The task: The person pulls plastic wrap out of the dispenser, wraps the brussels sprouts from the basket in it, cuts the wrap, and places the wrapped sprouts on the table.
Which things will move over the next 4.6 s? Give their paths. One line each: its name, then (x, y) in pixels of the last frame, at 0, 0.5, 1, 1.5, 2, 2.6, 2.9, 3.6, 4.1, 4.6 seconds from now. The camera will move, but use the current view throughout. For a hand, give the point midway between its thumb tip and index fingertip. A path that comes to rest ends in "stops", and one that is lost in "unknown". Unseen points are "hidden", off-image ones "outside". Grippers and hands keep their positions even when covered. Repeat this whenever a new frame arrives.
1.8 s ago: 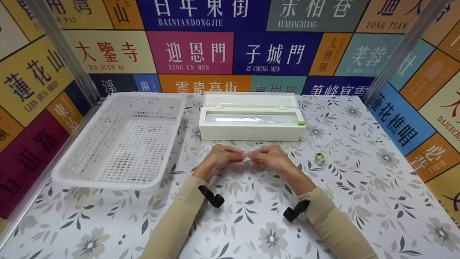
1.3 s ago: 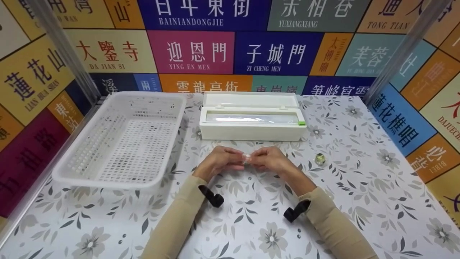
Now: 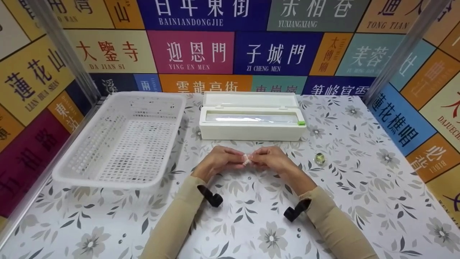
brussels sprout in clear plastic wrap: (246, 159) (247, 159) (247, 157) (247, 157) (248, 157) (248, 158) (248, 159) (248, 157) (249, 157) (254, 155)
left hand: (249, 154) (250, 153) (248, 152) (248, 151) (249, 151) (249, 152) (250, 152) (251, 151) (250, 151) (256, 149)

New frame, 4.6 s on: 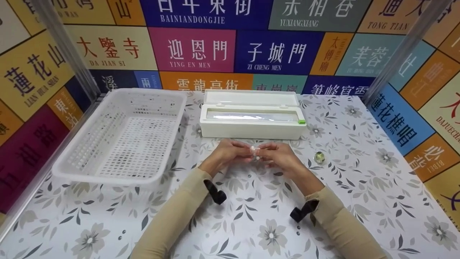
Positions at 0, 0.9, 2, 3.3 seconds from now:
brussels sprout in clear plastic wrap: (254, 153) (282, 152) (324, 156) (329, 170)
left hand: (257, 147) (284, 150) (326, 153) (330, 167)
right hand: (260, 147) (289, 146) (331, 153) (335, 167)

